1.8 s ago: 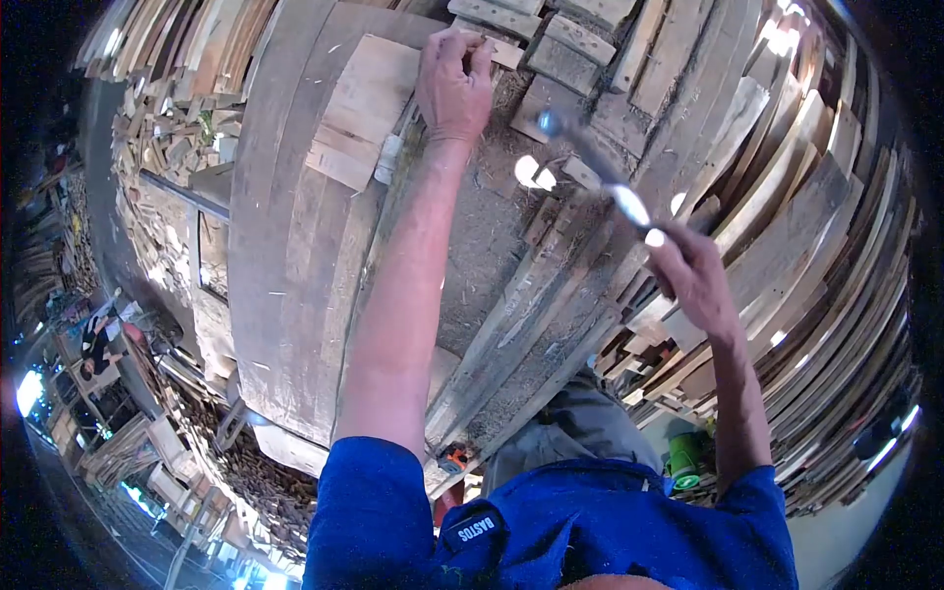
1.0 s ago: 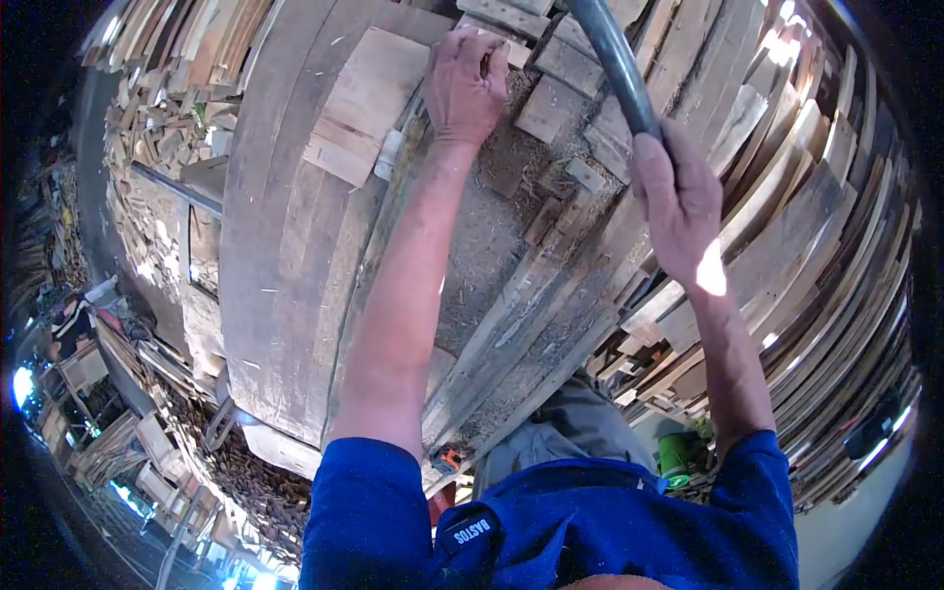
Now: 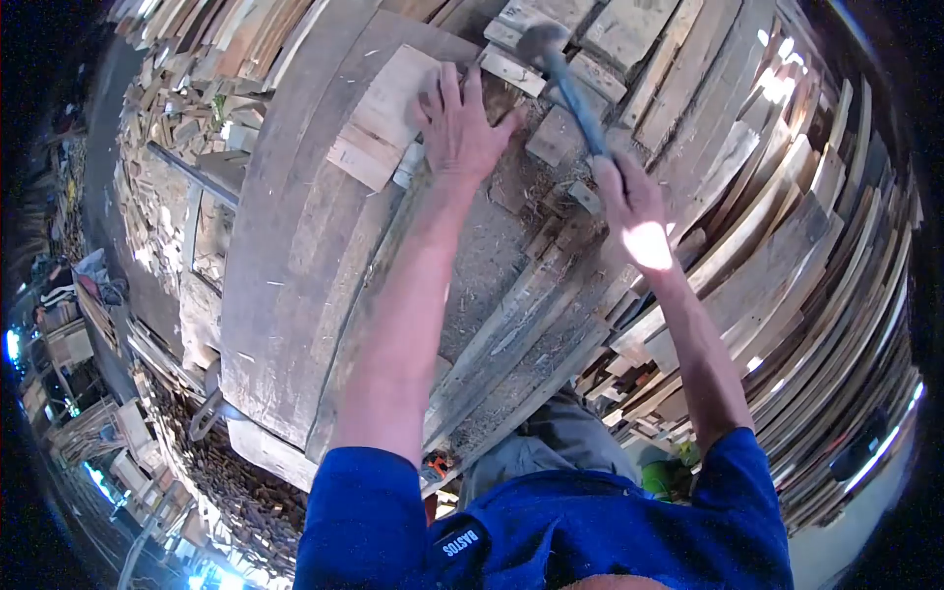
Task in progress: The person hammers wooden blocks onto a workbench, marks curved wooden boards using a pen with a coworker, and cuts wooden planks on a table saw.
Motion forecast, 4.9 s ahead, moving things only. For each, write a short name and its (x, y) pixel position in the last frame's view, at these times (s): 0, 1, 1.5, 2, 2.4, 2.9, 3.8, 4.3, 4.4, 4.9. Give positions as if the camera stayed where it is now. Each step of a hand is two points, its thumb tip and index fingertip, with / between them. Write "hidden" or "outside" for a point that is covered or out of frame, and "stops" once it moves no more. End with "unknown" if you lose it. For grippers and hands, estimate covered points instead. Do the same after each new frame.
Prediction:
metal-handled hammer: (575, 100) (643, 21) (722, 39) (621, 112) (641, 105) (594, 121) (669, 68) (665, 84) stops
long dark weathered plank: (378, 263) (378, 263) (378, 263) (378, 263) (378, 263) (378, 263) (378, 263) (378, 263) (378, 263) (348, 407)
left hand: (523, 117)/(477, 64) (518, 113)/(474, 64) (519, 112)/(473, 63) (518, 113)/(475, 62) (516, 116)/(473, 67) (513, 110)/(470, 63) (410, 406)/(394, 385) (436, 518)/(429, 506) (433, 535)/(424, 519) (426, 541)/(425, 524)
right hand: (603, 166)/(598, 160) (635, 83)/(617, 76) (646, 132)/(633, 117) (621, 151)/(626, 138) (622, 158)/(631, 149) (613, 183)/(622, 181) (634, 114)/(655, 102) (369, 338)/(334, 304) (357, 365)/(330, 320) (433, 417)/(448, 390)

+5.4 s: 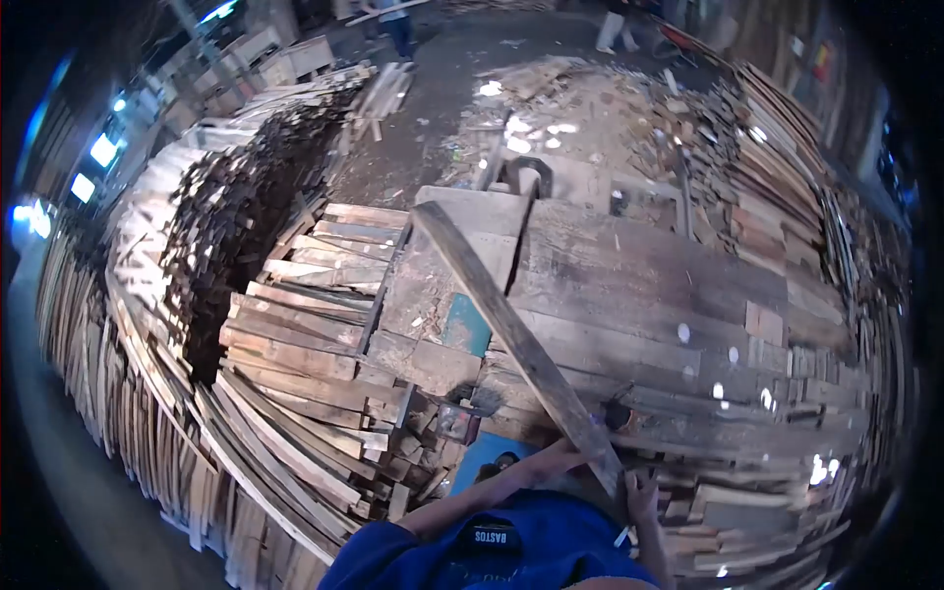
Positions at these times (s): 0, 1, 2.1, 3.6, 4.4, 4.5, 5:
long dark weathered plank: (519, 342) (581, 319) (434, 405) (531, 383) (550, 54) (550, 54) hidden
left hand: (598, 454)/(603, 443) (624, 417)/(616, 414) (551, 494)/(549, 483) (612, 471)/(603, 465) (473, 117)/(456, 116) (482, 197)/(454, 183) (482, 573)/(478, 581)
right hand: (627, 476)/(630, 474) (684, 392)/(686, 397) (607, 499)/(609, 489) (671, 548)/(681, 545) (571, 190)/(555, 192) (519, 165)/(515, 181) (589, 443)/(590, 451)

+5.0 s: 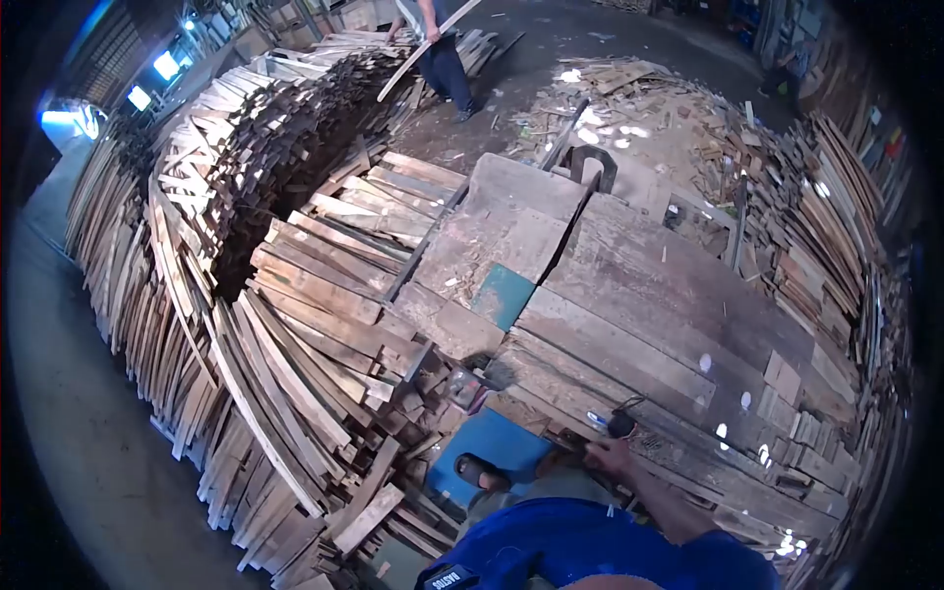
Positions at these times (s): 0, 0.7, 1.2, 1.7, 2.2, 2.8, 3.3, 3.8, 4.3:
narrow brown wooden slat: hidden hidden (287, 380) (287, 380) (287, 380) (286, 366) (300, 370) (296, 374) (267, 387)
left hand: (446, 545)/(439, 552) (370, 466)/(370, 463) (398, 548)/(403, 555) (365, 492)/(372, 499) (382, 440)/(382, 447) (355, 404)/(353, 414) (356, 407)/(344, 412) (341, 408)/(339, 410) (299, 435)/(310, 444)

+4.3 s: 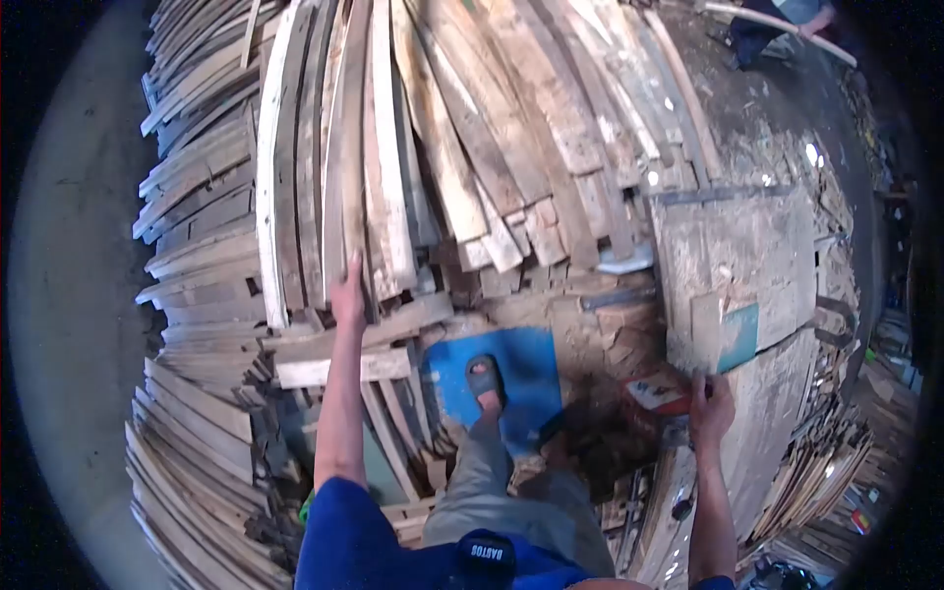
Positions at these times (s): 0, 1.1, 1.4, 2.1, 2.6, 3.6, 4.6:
narrow brown wooden slat: (352, 133) (363, 163) hidden hidden hidden hidden hidden
wide yellowish wooden plank: (434, 133) (428, 144) (374, 155) (453, 276) (398, 267) (465, 147) (465, 147)
left hand: (359, 256)/(357, 268) (471, 217)/(444, 221) (347, 252)/(413, 243) (487, 466)/(510, 472) (421, 484)/(421, 479) (514, 313)/(473, 294) (747, 465)/(739, 452)
right hand: (701, 375)/(706, 382) (699, 373)/(702, 375) (703, 376)/(706, 380) (711, 388)/(715, 390) (719, 392)/(717, 395) (724, 392)/(720, 385) (707, 535)/(709, 531)

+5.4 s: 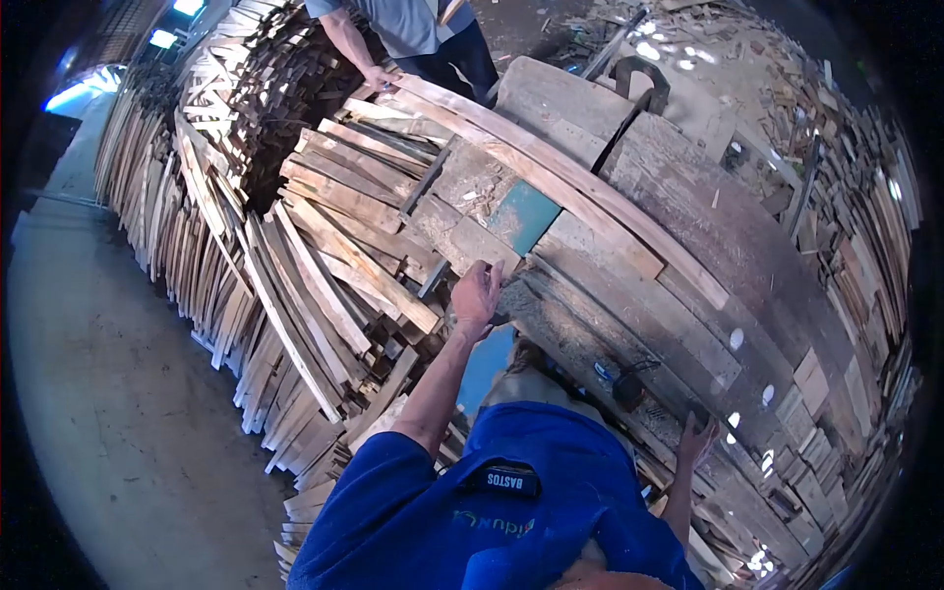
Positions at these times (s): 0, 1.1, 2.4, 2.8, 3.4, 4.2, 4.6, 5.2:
long pale curved board: (583, 180) (623, 208) (694, 277) (697, 278) (691, 287) (667, 265) (650, 256) (654, 260)
left hand: (500, 265)/(487, 277) (497, 261)/(486, 272) (671, 306)/(669, 297) (639, 281)/(628, 257) (511, 273)/(504, 265) (507, 265)/(496, 265) (500, 273)/(495, 268) (502, 271)/(495, 269)
right hand: (693, 415)/(715, 412) (671, 288)/(695, 280) (739, 357)/(760, 341) (743, 362)/(764, 349) (721, 342)/(739, 323) (634, 240)/(643, 243) stops

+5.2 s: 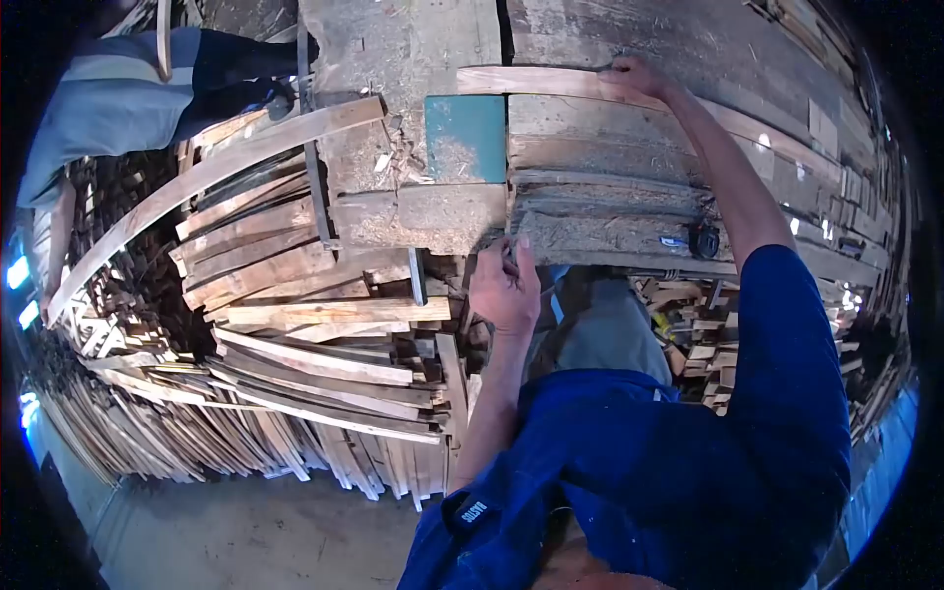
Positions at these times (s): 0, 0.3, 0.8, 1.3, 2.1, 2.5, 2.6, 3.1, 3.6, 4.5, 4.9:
long pale curved board: (664, 97) (662, 99) (670, 105) (665, 106) (662, 103) (661, 104) (663, 107) (659, 108) (658, 111) (665, 109) (679, 111)
right hand: (598, 78)/(606, 76) (599, 73)/(612, 75) (604, 79)/(615, 79) (608, 79)/(612, 72) (614, 76)/(619, 77) (611, 80)/(617, 80) (610, 80)/(620, 83) (612, 82)/(627, 86) (610, 81)/(622, 86) (610, 82)/(619, 80) (628, 91)/(646, 77)

